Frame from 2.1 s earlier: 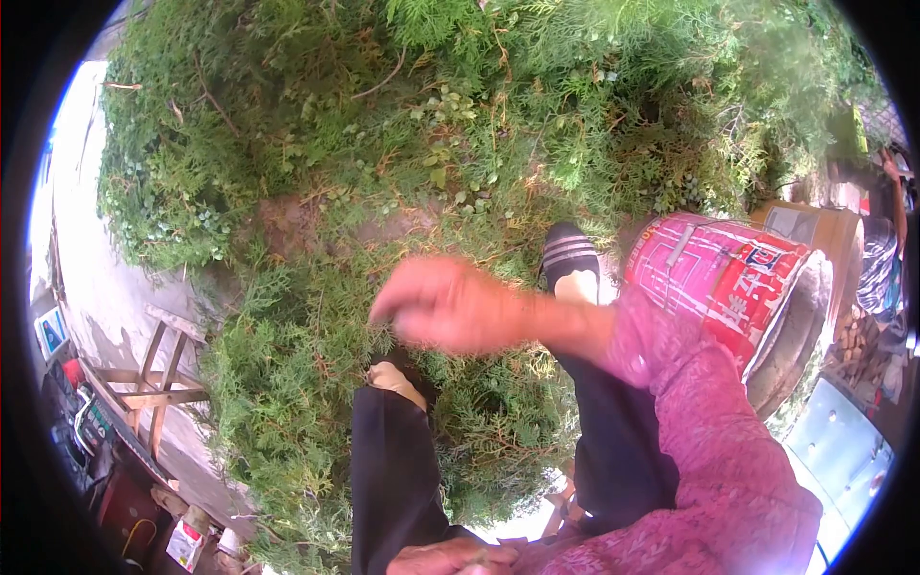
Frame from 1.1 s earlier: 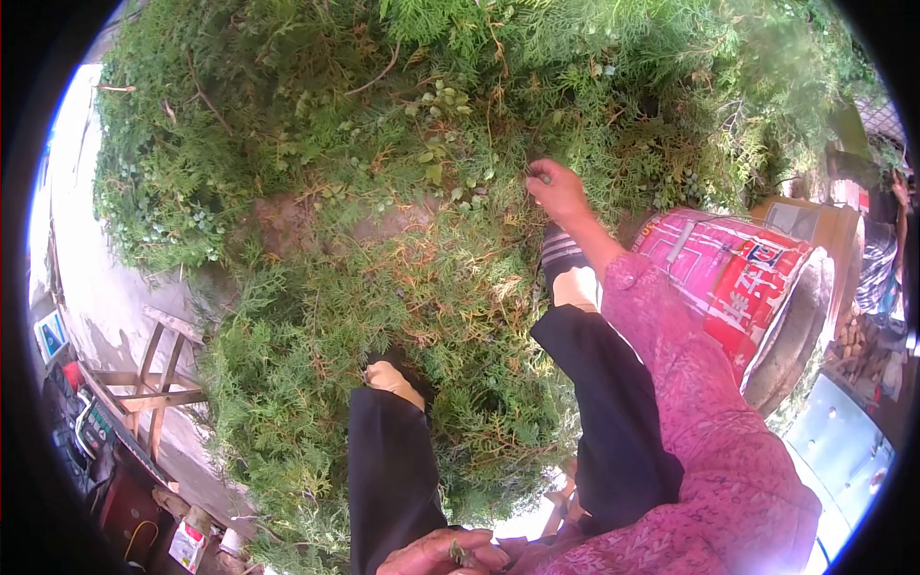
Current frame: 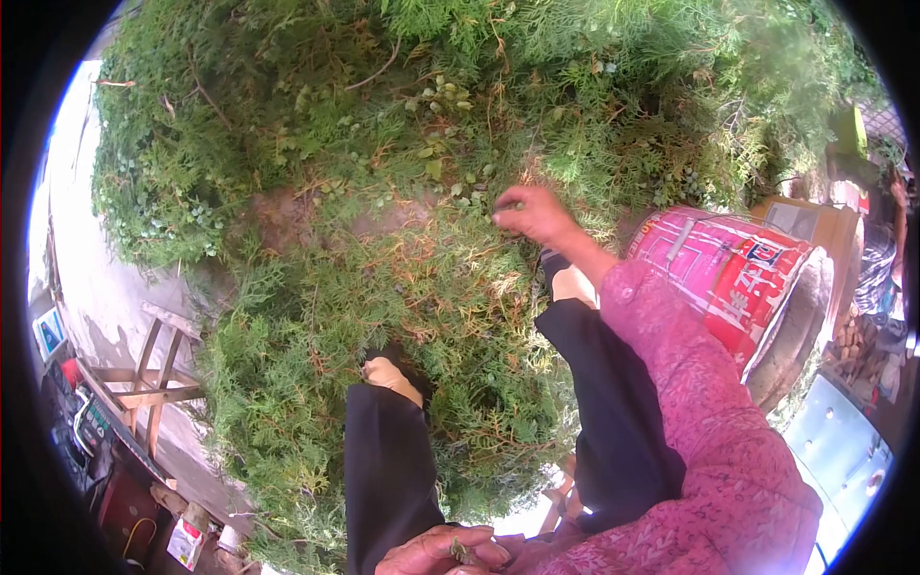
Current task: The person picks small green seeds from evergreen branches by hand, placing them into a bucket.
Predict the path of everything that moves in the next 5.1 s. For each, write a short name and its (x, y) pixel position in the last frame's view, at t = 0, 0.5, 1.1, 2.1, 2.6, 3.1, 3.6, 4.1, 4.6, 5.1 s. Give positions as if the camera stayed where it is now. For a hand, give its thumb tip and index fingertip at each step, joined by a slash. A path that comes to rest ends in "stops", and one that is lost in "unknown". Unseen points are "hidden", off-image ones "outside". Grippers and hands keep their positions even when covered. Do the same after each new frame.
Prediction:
small evergreen sprig: (460, 552) (458, 554) (455, 554) (460, 552) (461, 551) (464, 547) (358, 486) (375, 474) (379, 469) hidden
handful of green seeds: hidden (513, 252) hidden hidden (506, 223) (479, 288) (424, 419) (432, 465) (427, 457) (415, 412)
left hand: (472, 568)/(475, 526) outside/(476, 529) outside/(475, 529) outside/(478, 526) (473, 574)/(478, 527) (479, 570)/(481, 525) (406, 523)/(372, 462) (391, 503)/(403, 495) (394, 507)/(412, 506) (442, 508)/(413, 463)
right hand: (498, 217)/(498, 207) (491, 243)/(493, 250) (504, 284)/(502, 271) (474, 208)/(473, 196) (486, 203)/(484, 211) (485, 225)/(485, 218) (427, 464)/(398, 457) (427, 507)/(414, 486) (422, 504)/(409, 482) (421, 445)/(393, 446)

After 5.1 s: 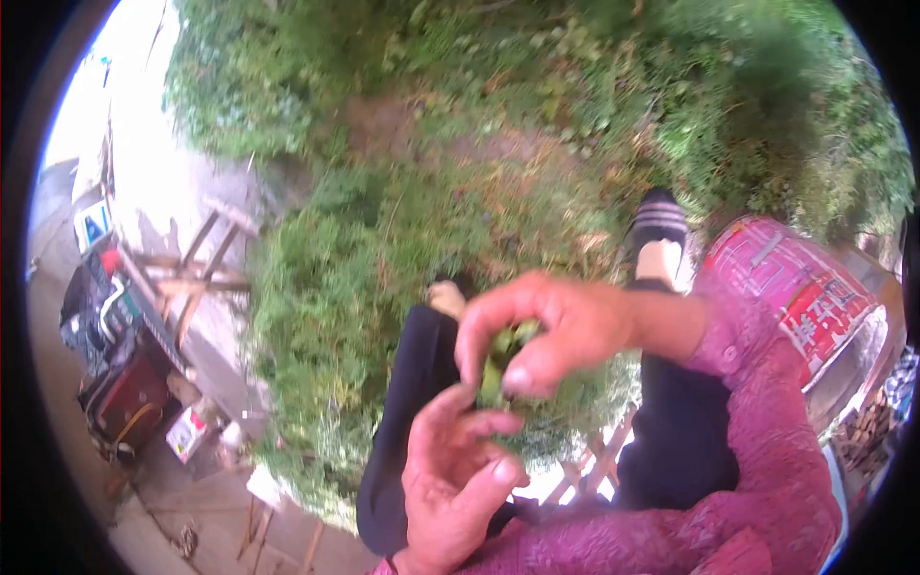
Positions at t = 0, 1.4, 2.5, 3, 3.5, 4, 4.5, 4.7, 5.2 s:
handful of green seeds: (512, 341) (546, 259) hidden hidden (586, 155) (586, 143) (574, 138) (588, 147) hidden
left hand: (509, 455)/(487, 398) (507, 471)/(514, 494) (538, 482)/(538, 434) (541, 482)/(540, 436) (538, 484)/(539, 437) (536, 486)/(537, 438) (528, 488)/(530, 440) (528, 490)/(530, 442) (520, 500)/(524, 451)
right hand: (509, 380)/(474, 374) (511, 287)/(513, 288) (587, 137)/(593, 129) (568, 154)/(575, 146) (578, 147)/(575, 147) (565, 148)/(563, 148) (557, 141)/(560, 144) (578, 126)/(569, 127) (584, 117)/(589, 110)

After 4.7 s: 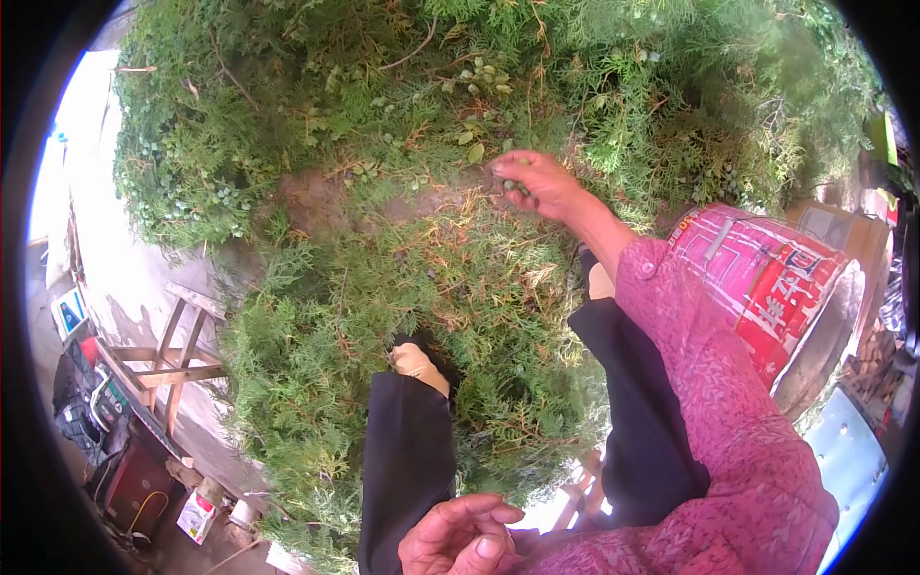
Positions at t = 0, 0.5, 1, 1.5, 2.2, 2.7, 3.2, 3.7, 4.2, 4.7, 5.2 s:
bundle of evergreen branches with seeds: (210, 148) (210, 148) (210, 148) (210, 148) (210, 148) (210, 148) (218, 142) (234, 123) (398, 64) (273, 151) (273, 151)
left hand: (494, 538)/(490, 494) (488, 548)/(485, 504) outside/(477, 558) outside (189, 320)/(188, 329) (174, 244)/(184, 260) (182, 195)/(191, 194) (229, 168)/(252, 158) (452, 183)/(430, 174) (148, 229)/(135, 247) (139, 174)/(131, 201)
right hand: (499, 168)/(492, 169) (507, 154)/(511, 146) (599, 223)/(595, 210) (799, 366)/(808, 355) (262, 175)/(301, 80) (219, 89)/(285, 47) (250, 105)/(282, 82) (252, 83)/(268, 75) (593, 114)/(598, 81) (325, 109)/(294, 43) (344, 127)/(319, 77)

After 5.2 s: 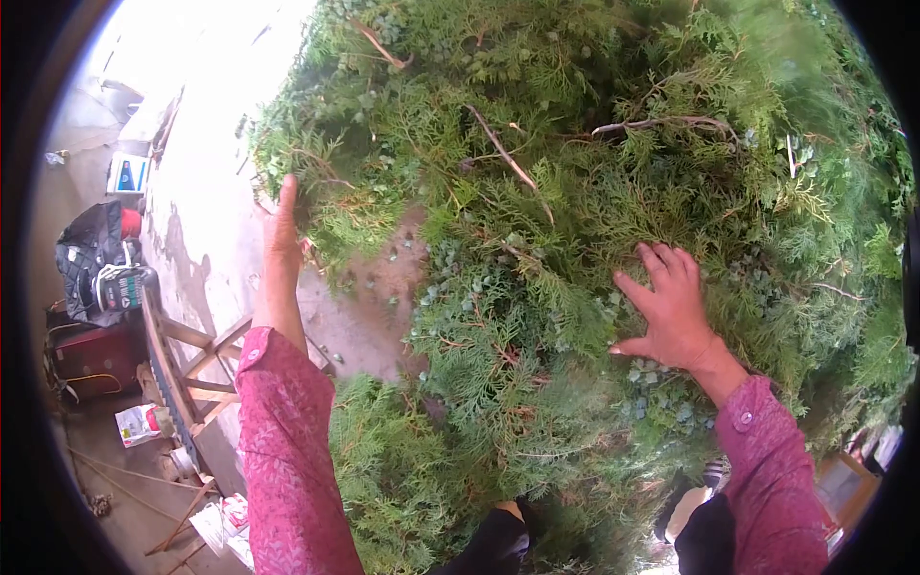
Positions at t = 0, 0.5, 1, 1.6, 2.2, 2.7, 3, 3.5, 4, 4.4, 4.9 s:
bundle of leafy evergreen branches: (402, 137) (390, 162) (414, 182) (787, 490) outside outside outside outside hidden hidden hidden
left hand: (306, 182)/(269, 191) (348, 202)/(337, 207) (421, 230)/(422, 217) (733, 547)/(759, 520) outside unknown
right hand: (622, 348)/(626, 278) (471, 121)/(538, 79) (465, 224)/(473, 224) (791, 534)/(781, 518) (743, 566)/(757, 531) (821, 464)/(846, 420) (778, 416)/(806, 371) unknown

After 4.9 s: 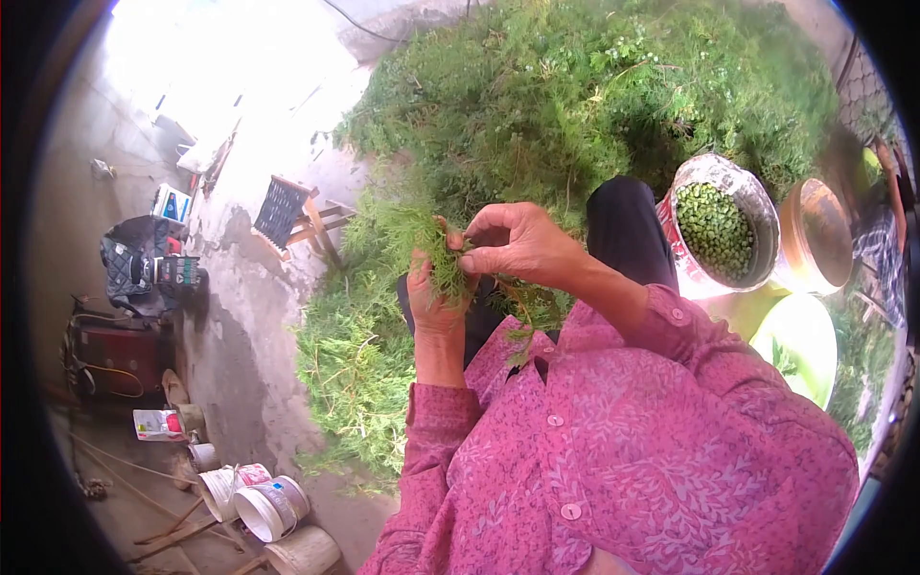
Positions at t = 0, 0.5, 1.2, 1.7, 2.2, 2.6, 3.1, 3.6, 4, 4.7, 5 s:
feathery evergreen twig: (438, 259) (447, 271) (435, 265) (424, 242) (403, 235) (422, 229) (407, 239) (261, 389) hidden hidden hidden
few green seeds: hidden (510, 233) hidden hidden (538, 280) (493, 268) (524, 281) hidden hidden hidden hidden
left hand: (417, 238)/(438, 220) (421, 239)/(435, 225) (394, 239)/(403, 237) (381, 250)/(393, 243) (359, 250)/(372, 242) (391, 240)/(404, 234) (372, 249)/(383, 239) (283, 391)/(272, 399) (337, 306)/(321, 306) (457, 157)/(444, 151) (449, 158)/(438, 152)
right hand: (467, 262)/(466, 245) (512, 230)/(500, 230) (505, 248)/(499, 256) (493, 245)/(485, 232) (506, 273)/(495, 276) (468, 239)/(466, 249) (503, 253)/(495, 268) (721, 196)/(725, 179) (647, 150)/(649, 137) (560, 230)/(563, 231) (558, 234)/(559, 231)

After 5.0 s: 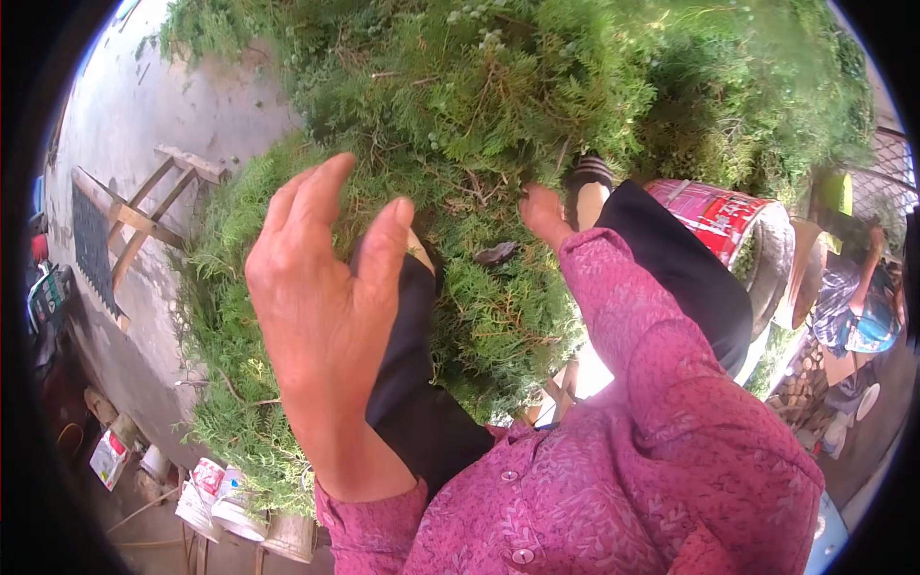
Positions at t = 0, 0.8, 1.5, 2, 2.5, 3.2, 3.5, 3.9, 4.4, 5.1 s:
few green seeds: hidden hidden hidden (524, 250) (582, 268) hidden hidden hidden hidden hidden
evergreen branch with brown stem: hidden hidden hidden hidden hidden hidden hidden (596, 93) (627, 48) (708, 116)
left hand: (388, 210)/(341, 174) (468, 186)/(405, 138) (417, 196)/(354, 150) (358, 191)/(313, 159) (577, 247)/(533, 164) (602, 305)/(593, 272) (605, 296)/(592, 259) (605, 288)/(584, 246) (593, 266)/(564, 225) (638, 202)/(626, 122)
right hand: (526, 202)/(525, 191) (555, 238)/(552, 237) (506, 268)/(502, 260) (517, 237)/(514, 238) (661, 197)/(585, 214) (845, 304)/(842, 290) (770, 247)/(775, 225) (554, 164)/(558, 144) (627, 115)/(620, 120) unknown

